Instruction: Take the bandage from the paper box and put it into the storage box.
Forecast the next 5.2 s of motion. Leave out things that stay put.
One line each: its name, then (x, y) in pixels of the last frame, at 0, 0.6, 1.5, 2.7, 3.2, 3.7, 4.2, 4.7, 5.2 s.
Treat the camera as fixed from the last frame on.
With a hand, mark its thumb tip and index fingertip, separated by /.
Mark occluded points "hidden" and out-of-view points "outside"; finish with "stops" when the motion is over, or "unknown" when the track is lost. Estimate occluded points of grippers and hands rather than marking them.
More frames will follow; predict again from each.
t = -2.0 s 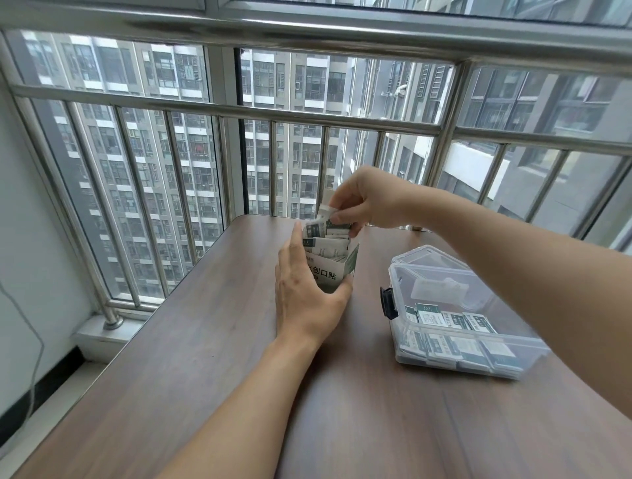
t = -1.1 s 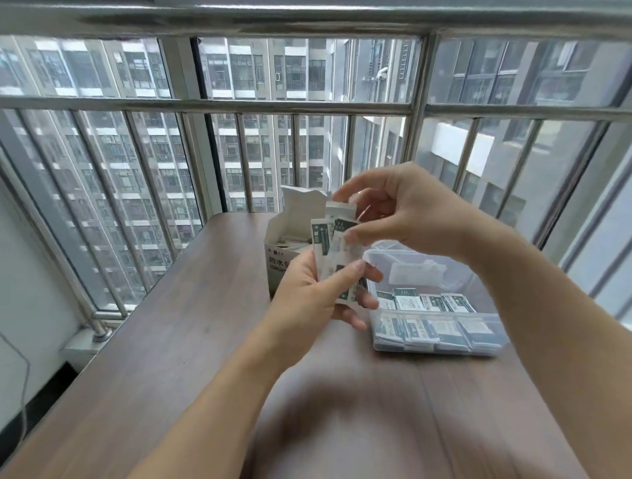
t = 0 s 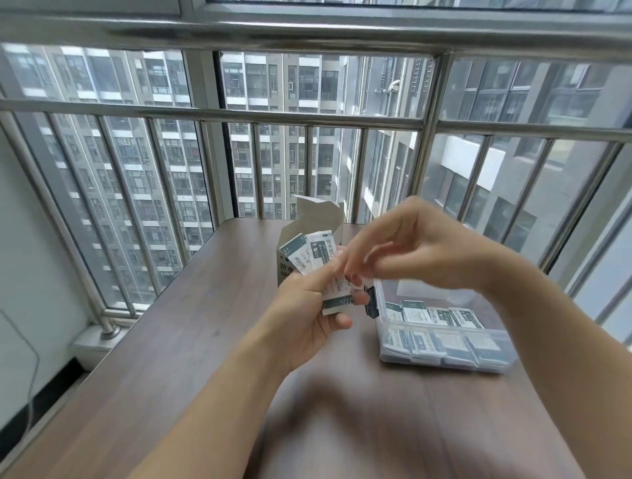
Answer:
green and white paper bandage box: (294, 242) (294, 242) (294, 242) (294, 242) (317, 265) (312, 268) (307, 270) (301, 265) (303, 265)
bunch of wrapped bandages: (321, 265) (348, 270) (423, 289) (417, 323) hidden hidden hidden hidden hidden
left hand: (352, 260)/(363, 261) (371, 277)/(359, 273) (375, 280)/(379, 271) (330, 255)/(305, 240) (339, 287)/(304, 252) (333, 286)/(298, 255) (332, 284)/(294, 260) (332, 278)/(280, 245) (335, 268)/(274, 225)
right hand: (363, 271)/(346, 270) (347, 260)/(324, 259) (432, 275)/(414, 269) (402, 268)/(395, 258) (326, 237)/(320, 235) (323, 246)/(321, 246) (308, 247)/(284, 256) (310, 207)/(301, 206) (329, 199)/(313, 190)

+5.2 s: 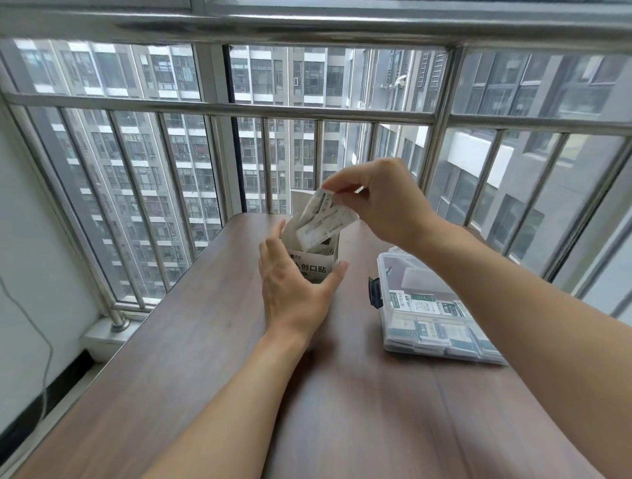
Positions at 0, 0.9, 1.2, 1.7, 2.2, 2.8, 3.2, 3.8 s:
bunch of wrapped bandages: (322, 220) (368, 259) (361, 257) (371, 267) (368, 262) (376, 258) (369, 268) (367, 280)
left hand: (347, 262)/(286, 219) (369, 254)/(375, 264) (365, 249)/(379, 252) (366, 261)/(381, 257) (371, 266)/(378, 251) (364, 250)/(374, 247) (372, 249)/(395, 254) (396, 299)/(407, 285)
right hand: (342, 193)/(325, 184) (378, 228)/(367, 205) (388, 251)/(369, 238) (400, 256)/(387, 255) (387, 237)/(383, 243) (413, 238)/(409, 237) (395, 250)/(398, 250) (378, 265)/(375, 261)

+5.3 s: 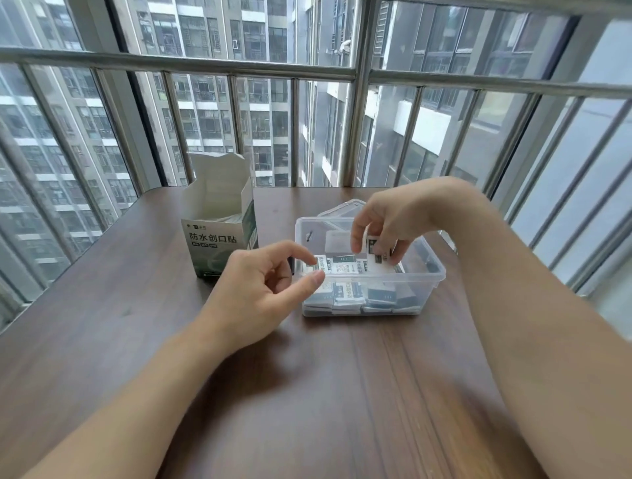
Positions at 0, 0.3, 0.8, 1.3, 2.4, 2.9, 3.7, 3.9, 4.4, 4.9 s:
green and white paper bandage box: (220, 227) (220, 227) (220, 227) (227, 225) (244, 224) (245, 226) (157, 203) stops
bunch of wrapped bandages: (380, 256) (371, 269) (370, 278) hidden hidden hidden hidden hidden hidden hidden
bunch of wrapped bandages: hidden hidden hidden hidden (259, 200) (263, 205) (272, 235) (270, 235) (257, 233) (259, 232)
left hand: (319, 272)/(313, 270) (321, 274)/(315, 270) (273, 223)/(255, 216) (247, 253)/(207, 213) (255, 256)/(230, 199) (259, 258)/(232, 204) (223, 192)/(232, 174) (268, 212)/(297, 214) (262, 213)/(291, 225) (253, 211)/(284, 224)
right hand: (379, 249)/(360, 253) (373, 258)/(354, 260) (364, 230)/(341, 222) (242, 211)/(224, 209) (268, 183)/(262, 184) (268, 196)/(269, 193) (287, 208)/(287, 206) (279, 205)/(279, 199) (265, 201)/(268, 179) (275, 205)/(276, 195)

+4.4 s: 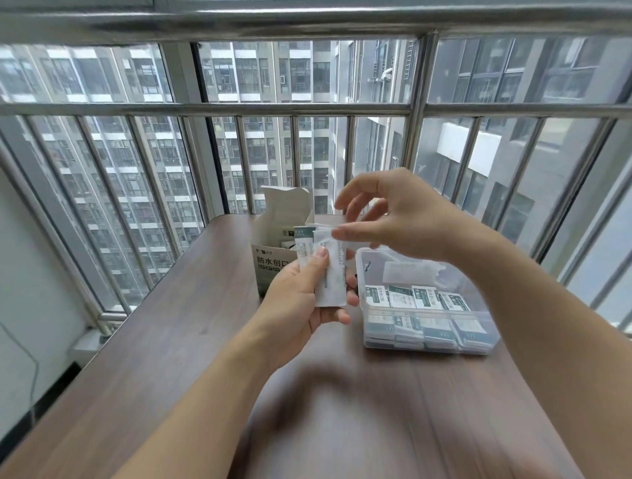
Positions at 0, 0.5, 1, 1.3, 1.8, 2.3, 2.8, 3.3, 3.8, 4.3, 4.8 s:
bunch of wrapped bandages: (326, 265) (325, 263) (299, 259) (295, 258) (307, 259) (317, 267) (320, 253) (304, 251) (315, 259) (329, 274) (346, 264)
left hand: (330, 246)/(357, 257) (322, 244)/(350, 256) (297, 233)/(334, 243) (311, 253)/(333, 240) (332, 248)/(334, 237) (331, 247)/(344, 250) (357, 283)/(355, 275) (318, 262)/(321, 279) (335, 280)/(340, 284) (345, 299)/(347, 289) (357, 282)/(350, 256)
right hand: (336, 236)/(337, 214) (341, 239)/(342, 228) (316, 267)/(314, 269) (318, 272)/(315, 270) (322, 250)/(338, 242) (325, 239)/(343, 253) (279, 255)/(292, 211) (283, 257)/(277, 226) (292, 245)/(315, 257) (328, 271)/(313, 264) (349, 258)/(338, 252)

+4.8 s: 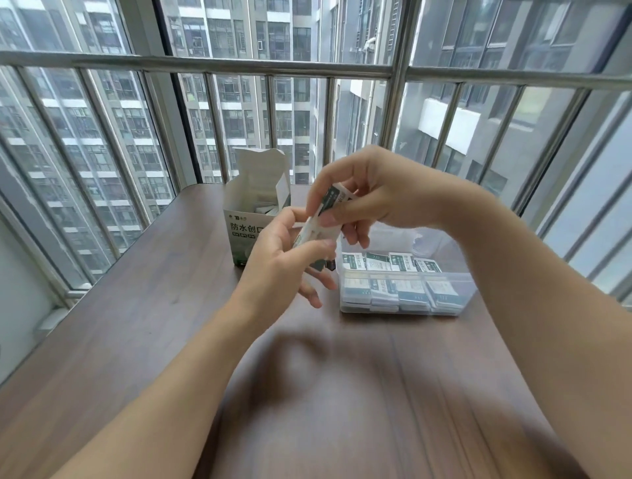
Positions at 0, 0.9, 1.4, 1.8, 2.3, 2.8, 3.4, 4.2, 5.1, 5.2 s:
green and white paper bandage box: (253, 217) (253, 217) (253, 217) (253, 217) (253, 217) (264, 226) (266, 226) (260, 215) stops
bunch of wrapped bandages: (322, 223) (443, 251) (437, 260) (426, 270) (430, 275) hidden hidden hidden hidden hidden
bunch of wrapped bandages: hidden hidden hidden hidden hidden hidden hidden (299, 173) (321, 224) (322, 219)
left hand: (334, 245)/(327, 221) (359, 274)/(351, 252) (358, 274)/(352, 253) (357, 274)/(353, 251) (303, 216)/(257, 180) (291, 250)/(246, 216) (292, 248)/(245, 215) (256, 188)/(246, 172) (304, 209)/(355, 224) (302, 209)/(352, 223)
right hand: (326, 221)/(315, 215) (440, 266)/(425, 255) (438, 272)/(426, 257) (439, 276)/(403, 251) (356, 213)/(349, 208) (279, 198)/(271, 199) (276, 201)/(267, 204) (329, 155)/(324, 148) (352, 192)/(334, 174) (356, 181)/(342, 161)

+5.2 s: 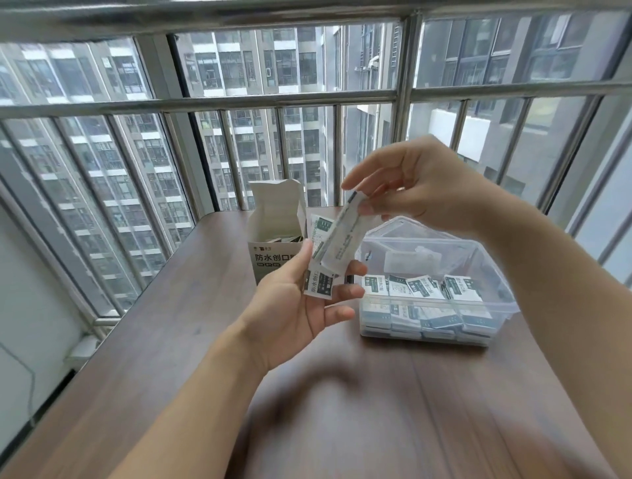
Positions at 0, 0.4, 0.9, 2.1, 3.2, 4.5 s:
bunch of wrapped bandages: (335, 247) (326, 260) (315, 255) (310, 256) (326, 262) (434, 261)
left hand: (315, 239)/(365, 249) (335, 248)/(361, 251) (306, 232)/(350, 247) (317, 234)/(342, 247) (354, 297)/(345, 279) (386, 311)/(375, 270)
right hand: (367, 209)/(351, 190) (337, 234)/(325, 211) (336, 220)/(333, 210) (311, 306)/(286, 188) (323, 266)/(321, 269) (429, 254)/(440, 260)

